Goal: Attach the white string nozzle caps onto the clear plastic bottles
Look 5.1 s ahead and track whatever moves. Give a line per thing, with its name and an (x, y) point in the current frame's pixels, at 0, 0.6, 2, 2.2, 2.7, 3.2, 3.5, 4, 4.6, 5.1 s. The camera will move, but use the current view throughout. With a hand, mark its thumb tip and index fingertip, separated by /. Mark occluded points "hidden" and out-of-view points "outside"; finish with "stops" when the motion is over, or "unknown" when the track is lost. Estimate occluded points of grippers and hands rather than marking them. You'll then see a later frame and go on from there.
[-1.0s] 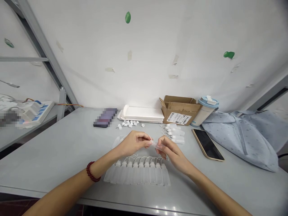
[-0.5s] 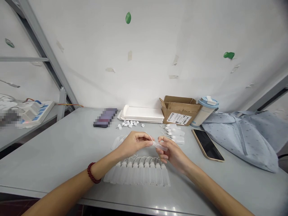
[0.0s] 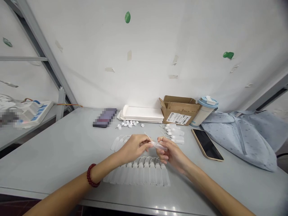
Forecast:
left hand: (152, 144)/(153, 147) (155, 144)/(152, 152) (156, 150)/(153, 151) (155, 149)/(154, 150) (154, 145)/(151, 146) (155, 141)/(152, 151) (155, 144)/(148, 154) (154, 142)/(151, 153) (156, 147)/(145, 157) (155, 144)/(149, 154)
right hand: (159, 142)/(160, 143) (159, 141)/(160, 144) (158, 142)/(159, 147) (158, 140)/(159, 146) (159, 141)/(159, 148) (161, 142)/(157, 145) (161, 141)/(161, 150) (159, 142)/(160, 153) (159, 143)/(158, 152) (160, 140)/(164, 152)

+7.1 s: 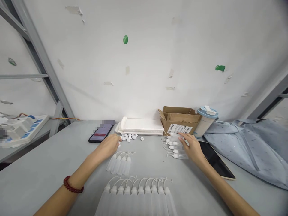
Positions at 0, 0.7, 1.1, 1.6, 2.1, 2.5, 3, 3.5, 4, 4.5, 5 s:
clear plastic bottle: (127, 165) (127, 165) (127, 165) (132, 164) (157, 154) (154, 164) (155, 166) (162, 168) stops
small white nozzle cap: hidden hidden (126, 142) (130, 142) (144, 153) (149, 159) (151, 165) (152, 164) (152, 166) (152, 164) (152, 164)
left hand: (117, 143)/(121, 142) (119, 146)/(121, 148) (126, 143)/(124, 146) (131, 142)/(130, 144) (145, 153)/(143, 155) (152, 159)/(151, 162) (154, 166)/(154, 173) (154, 167)/(157, 165) (156, 163)/(151, 180) (156, 169)/(157, 170) (156, 168)/(155, 174)
right hand: (180, 137)/(177, 134) (169, 149)/(163, 143) (156, 170)/(147, 165) (133, 167)/(130, 169) (157, 162)/(153, 163) (160, 175)/(156, 178) (163, 174)/(162, 176) (163, 165)/(162, 165) (161, 167)/(163, 169) (162, 165)/(162, 166) (162, 165)/(162, 166)

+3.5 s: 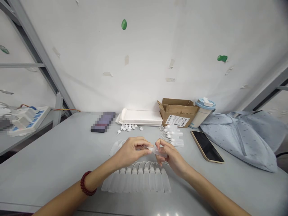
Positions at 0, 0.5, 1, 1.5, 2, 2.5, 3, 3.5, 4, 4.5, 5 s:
clear plastic bottle: (159, 152) (158, 154) (159, 152) (158, 153) (158, 153) (158, 150) (154, 144) (153, 147) (154, 144) (154, 146) (176, 123)
small white nozzle cap: (150, 149) (150, 151) (150, 149) (150, 149) (150, 150) (150, 148) (146, 144) (147, 148) (148, 144) (148, 146) (171, 122)
left hand: (152, 151)/(155, 150) (154, 148)/(149, 162) (154, 153)/(154, 154) (153, 152)/(153, 157) (154, 149)/(148, 161) (153, 151)/(152, 152) (149, 139)/(148, 154) (151, 144)/(147, 152) (151, 143)/(148, 156) (150, 147)/(145, 158) (119, 125)/(121, 127)
right hand: (159, 150)/(159, 150) (158, 151)/(159, 153) (159, 150)/(159, 150) (159, 150)/(159, 150) (158, 150)/(159, 151) (157, 147)/(159, 147) (158, 147)/(153, 141) (157, 146)/(156, 153) (158, 146)/(154, 143) (157, 143)/(156, 150) (178, 124)/(177, 121)

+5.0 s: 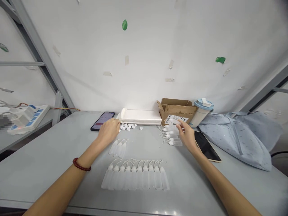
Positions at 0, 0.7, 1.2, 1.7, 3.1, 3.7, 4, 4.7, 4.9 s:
clear plastic bottle: (176, 122) (173, 125) (172, 128) stops
clear plastic bottle: (165, 179) (165, 179) (164, 178) (170, 171) (156, 148) stops
small white nozzle cap: hidden (120, 130) (133, 136) (136, 133) (150, 146) (150, 147) (150, 147) (150, 148) (150, 149)
left hand: (119, 124)/(121, 126) (119, 131)/(122, 131) (132, 137)/(135, 136) (137, 135)/(138, 134) (151, 148)/(151, 145) (152, 148)/(153, 149) (152, 148)/(151, 151) (153, 149)/(150, 155) (153, 152)/(154, 153)
right hand: (177, 124)/(176, 121) (178, 125)/(175, 120) (162, 169)/(175, 182) (166, 170)/(181, 177) (156, 147)/(154, 152) (156, 144)/(161, 156) (156, 143)/(162, 155) (157, 142)/(160, 152) (157, 142)/(159, 151)

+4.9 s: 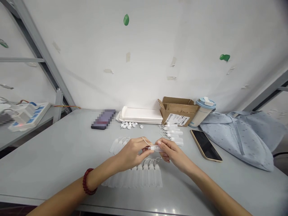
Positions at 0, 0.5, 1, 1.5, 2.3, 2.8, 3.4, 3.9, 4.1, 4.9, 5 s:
clear plastic bottle: (157, 148) (157, 143) (157, 145) (156, 145) (155, 148) (155, 149) (171, 127) (173, 126) stops
clear plastic bottle: (158, 176) (158, 176) (158, 176) (158, 176) (158, 176) (158, 176) (158, 176) (158, 176) (158, 176) (161, 172) (162, 170)
small white nozzle cap: (151, 148) (150, 143) (149, 144) (149, 144) (150, 146) (150, 146) (166, 124) hidden hidden hidden hidden
left hand: (153, 151)/(154, 152) (152, 140)/(149, 153) (153, 145)/(148, 156) (151, 141)/(148, 155) (152, 145)/(145, 156) (152, 147)/(147, 155) (132, 136)/(131, 139) (127, 140)/(124, 142) (128, 140)/(124, 144) (129, 130)/(132, 132) (130, 130)/(134, 133)
right hand: (158, 141)/(160, 150) (157, 144)/(154, 143) (158, 146)/(154, 148) (157, 145)/(154, 149) (156, 144)/(158, 156) (157, 143)/(159, 158) (173, 127)/(170, 128) (176, 128)/(173, 123) (173, 128)/(171, 125) (162, 172)/(174, 180) (162, 170)/(176, 178)

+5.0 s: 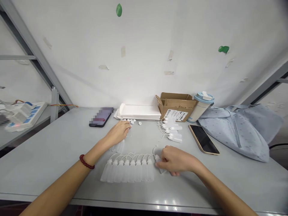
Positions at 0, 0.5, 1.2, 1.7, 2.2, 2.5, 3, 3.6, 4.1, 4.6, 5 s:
clear plastic bottle: (160, 164) (159, 147) (155, 145) (154, 149) (153, 145) (154, 145) (154, 146) (152, 142) (155, 148) (153, 140) (151, 141)
small white nozzle cap: hidden (134, 129) (143, 139) (147, 141) (146, 140) (147, 142) (147, 144) (147, 140) (149, 146) (147, 139) (147, 139)
left hand: (128, 127)/(132, 130) (132, 132)/(136, 132) (141, 139)/(144, 140) (148, 144)/(150, 140) (148, 144)/(149, 140) (148, 144)/(150, 142) (148, 145)/(151, 145) (150, 142)/(150, 144) (151, 148)/(153, 147) (148, 141)/(150, 142) (149, 140)/(151, 140)
right hand: (160, 165)/(173, 171) (159, 148)/(169, 156) (153, 146)/(162, 152) (153, 147)/(159, 157) (155, 142)/(161, 153) (154, 141)/(162, 153) (154, 140)/(155, 154) (153, 140)/(154, 147) (153, 139)/(161, 150) (152, 141)/(154, 148) (153, 138)/(157, 150)

